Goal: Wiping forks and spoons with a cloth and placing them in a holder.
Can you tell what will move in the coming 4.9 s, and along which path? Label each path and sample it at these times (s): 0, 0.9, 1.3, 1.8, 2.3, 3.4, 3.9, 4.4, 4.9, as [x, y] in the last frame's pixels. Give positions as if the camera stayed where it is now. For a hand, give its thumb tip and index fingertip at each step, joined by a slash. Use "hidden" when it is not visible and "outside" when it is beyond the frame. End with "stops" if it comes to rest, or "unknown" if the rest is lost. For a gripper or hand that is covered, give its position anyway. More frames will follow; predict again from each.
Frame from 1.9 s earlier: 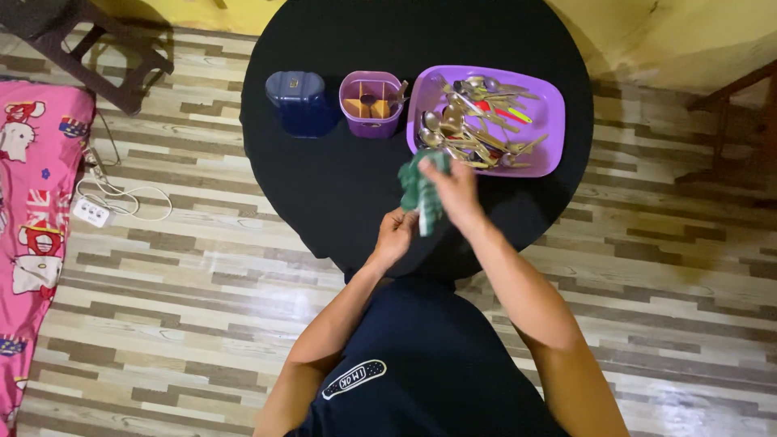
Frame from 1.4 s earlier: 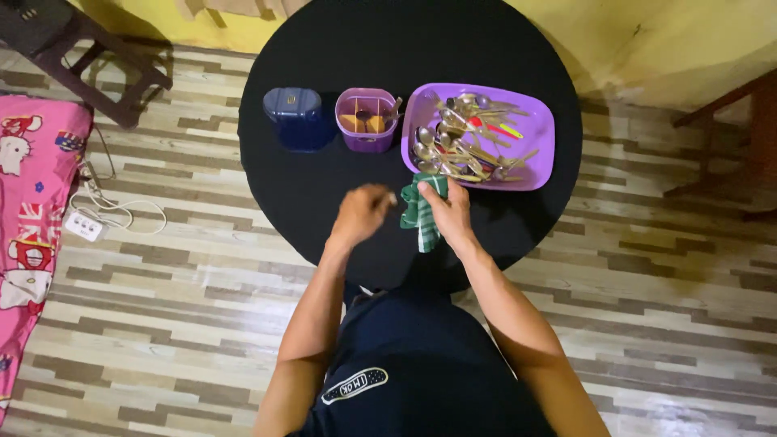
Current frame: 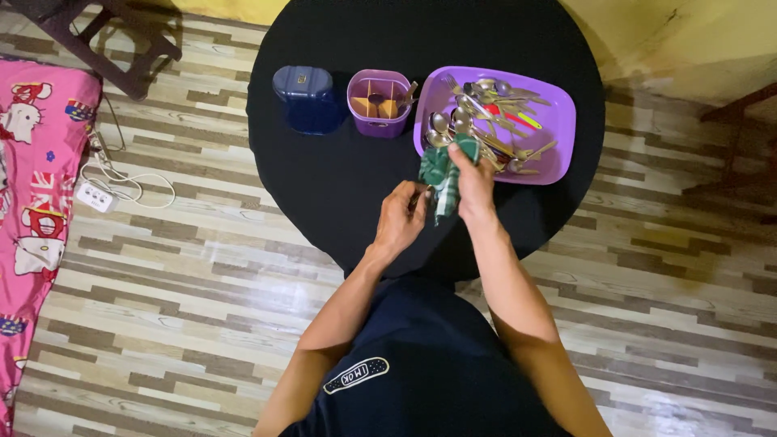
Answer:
green checked cloth: [443, 176] [472, 147] [419, 196] [420, 197] [406, 194] [459, 185] [420, 146] [462, 141] [427, 168]
gold fork: hidden [421, 178] [429, 161] [419, 156] [409, 150] [386, 163] [400, 159] [416, 156] [414, 164]
left hand: [425, 195]/[421, 195] [416, 187]/[422, 197] [415, 190]/[418, 203] [414, 210]/[418, 220] [400, 202]/[404, 213] [376, 144]/[384, 141] [409, 172]/[415, 176] [411, 170]/[425, 173] [416, 186]/[425, 185]
right hand: [453, 148]/[453, 146] [476, 133]/[482, 127] [422, 179]/[419, 172] [428, 170]/[430, 167] [402, 175]/[403, 170] [453, 165]/[455, 160] [415, 131]/[421, 124] [490, 113]/[478, 104] [431, 142]/[428, 142]

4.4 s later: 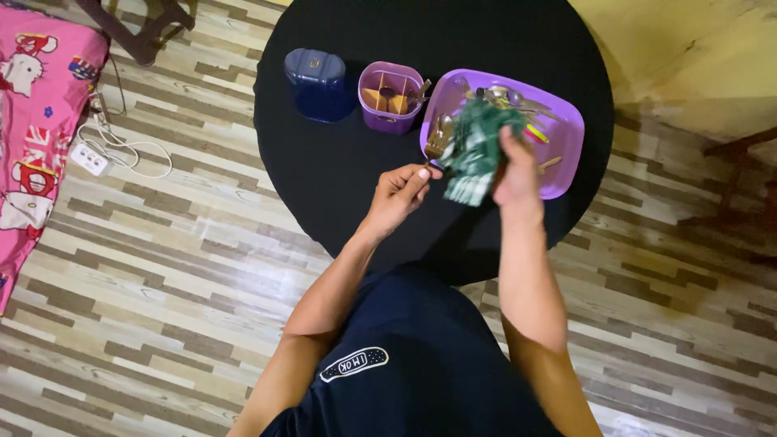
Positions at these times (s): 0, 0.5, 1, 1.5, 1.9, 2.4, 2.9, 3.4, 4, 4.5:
green checked cloth: [477, 148] [440, 171] [475, 158] [448, 160] [429, 182] [449, 181] [469, 209] [452, 217] [409, 263] [418, 285]
gold fork: [430, 158] [427, 165] [424, 172] [430, 155] [436, 142] hidden hidden hidden [413, 195] [402, 199]
left hand: [424, 171]/[437, 176] [426, 188]/[435, 188] [421, 183]/[430, 191] [425, 184]/[434, 186] [421, 173]/[427, 180] [428, 196]/[432, 203] [453, 218]/[456, 225] [440, 226]/[445, 232] [408, 204]/[414, 200] [404, 198]/[409, 194]
right hand: [509, 124]/[497, 113] [447, 145]/[444, 146] [506, 132]/[493, 124] [467, 133]/[460, 132] [430, 160]/[431, 159] [456, 157]/[458, 153] [473, 180]/[474, 176] [452, 191]/[455, 191] [398, 237]/[406, 240] [407, 264]/[413, 260]

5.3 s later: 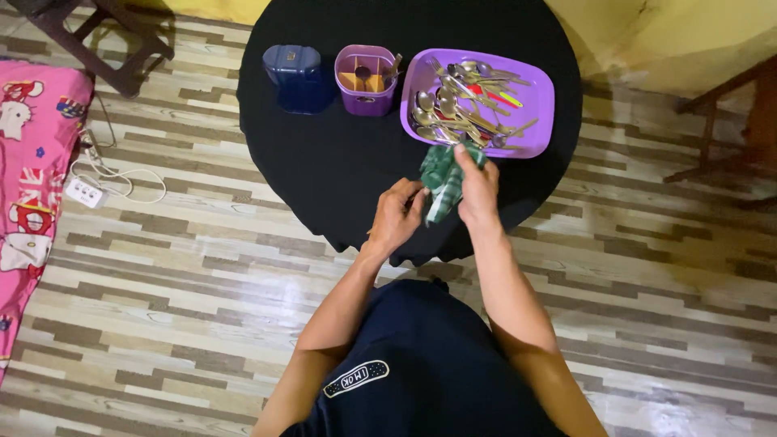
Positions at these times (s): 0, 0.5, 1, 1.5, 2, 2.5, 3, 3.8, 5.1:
green checked cloth: [443, 180] [425, 185] [432, 186] [431, 169] [400, 194] [399, 190] [420, 179] [386, 143] [379, 176]
gold fork: hidden hidden [409, 158] [414, 190] [418, 152] [416, 146] [428, 136] hidden [369, 85]
left hand: [423, 195]/[426, 191] [419, 195]/[425, 203] [405, 177]/[413, 185] [411, 196]/[415, 208] [389, 198]/[381, 213] [389, 191]/[387, 203] [396, 164]/[395, 168] [376, 148]/[385, 152] [365, 96]/[367, 87]
right hand: [461, 149]/[456, 147] [424, 167]/[429, 159] [450, 152]/[446, 146] [441, 139]/[438, 139] [411, 163]/[413, 164] [399, 161]/[399, 162] [415, 152]/[416, 155] [375, 114]/[382, 115] [373, 111]/[378, 97]

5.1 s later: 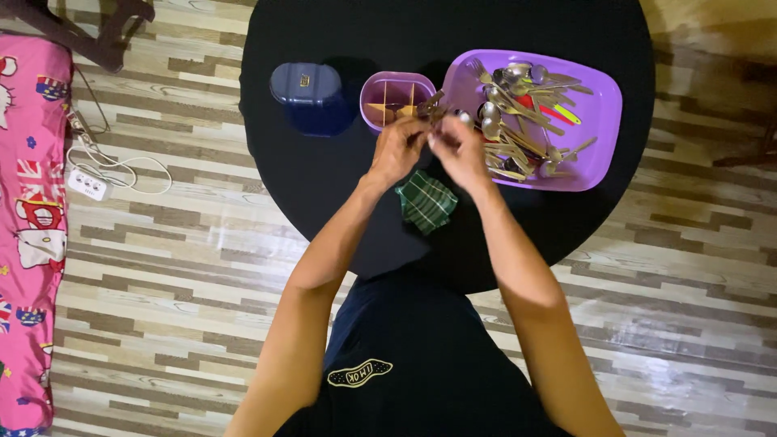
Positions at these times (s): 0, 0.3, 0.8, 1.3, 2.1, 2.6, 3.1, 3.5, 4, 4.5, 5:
gold fork: [427, 114] [439, 69] [431, 78] hidden hidden [435, 70] stops
silver fork: [499, 91] [499, 91] [499, 91] [499, 91] [499, 91] [499, 91] [499, 91] [499, 91] [499, 91] [499, 91] [488, 143]
left hand: [426, 135]/[429, 125] [435, 80]/[439, 72] [426, 80]/[428, 71] [428, 82]/[430, 73] [426, 89]/[430, 53] [502, 111]/[510, 94] [500, 127]/[502, 106] [498, 125]/[500, 100] [495, 122]/[499, 97] [496, 123]/[496, 101] [479, 136]/[475, 130]
right hand: [433, 143]/[437, 125] [453, 61]/[449, 51] [435, 75]/[437, 71] [436, 88]/[436, 82] [467, 96]/[471, 71] [517, 120]/[519, 108] [525, 117]/[529, 109] [510, 105]/[513, 99] [510, 108]/[511, 103] [513, 105]/[511, 95] [488, 148]/[483, 136]

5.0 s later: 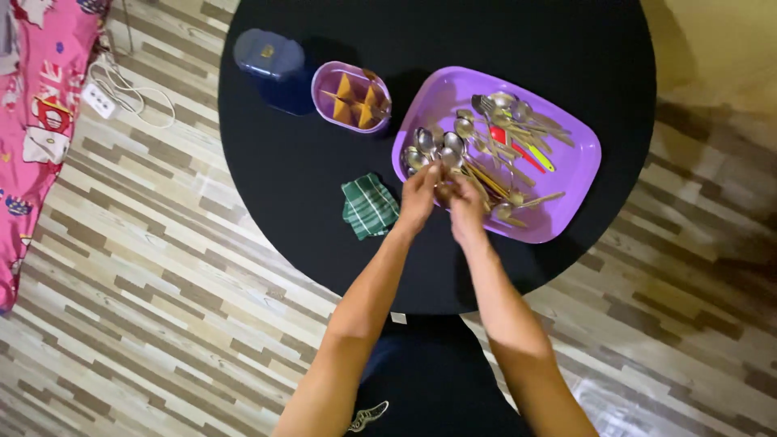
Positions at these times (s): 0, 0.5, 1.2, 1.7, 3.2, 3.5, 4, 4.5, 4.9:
green checked cloth: [369, 205] [367, 198] [355, 222] [371, 251] [350, 276] [364, 262] [370, 297] [380, 282] [381, 278]
silver fork: [439, 180] [330, 184] hidden hidden [369, 240] [348, 290] [351, 298] [353, 307] [360, 297]
left hand: [436, 169]/[436, 161] [336, 199]/[339, 201] [331, 248]/[335, 253] [365, 267]/[369, 266] [351, 278]/[355, 286] [357, 276]/[359, 286] [356, 302]/[362, 319] [361, 296]/[366, 305] [370, 281]/[373, 297]
right hand: [441, 185]/[440, 170] [353, 216]/[366, 188] [348, 214]/[358, 202] [372, 250]/[373, 236] [356, 259]/[361, 251] [367, 250]/[369, 245] [369, 282]/[374, 272] [376, 266]/[378, 257] [378, 263]/[380, 252]

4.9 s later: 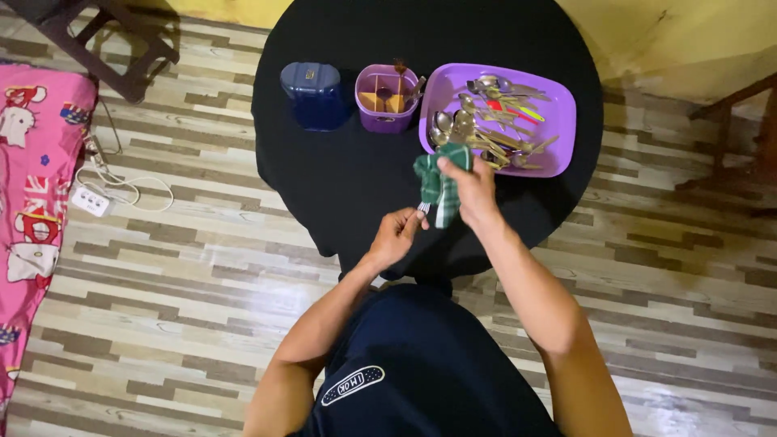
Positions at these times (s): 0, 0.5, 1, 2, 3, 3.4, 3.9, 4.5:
green checked cloth: [441, 180] [421, 209] [417, 224] [468, 167] [417, 203] [423, 194] [430, 184] [432, 168]
silver fork: [424, 208] [426, 164] [412, 155] [426, 187] [436, 169] [450, 158] [463, 142] [420, 196]
left hand: [419, 213]/[424, 228] [396, 191]/[394, 191] [415, 164]/[416, 172] [424, 198]/[423, 198] [418, 198]/[424, 212] [418, 205]/[423, 216] [419, 205]/[419, 220] [413, 201]/[417, 218]
right hand: [438, 164]/[436, 159] [415, 192]/[416, 189] [407, 207]/[412, 202] [476, 151]/[476, 146] [419, 186]/[419, 188] [425, 179]/[428, 178] [436, 163]/[436, 160] [432, 153]/[435, 152]

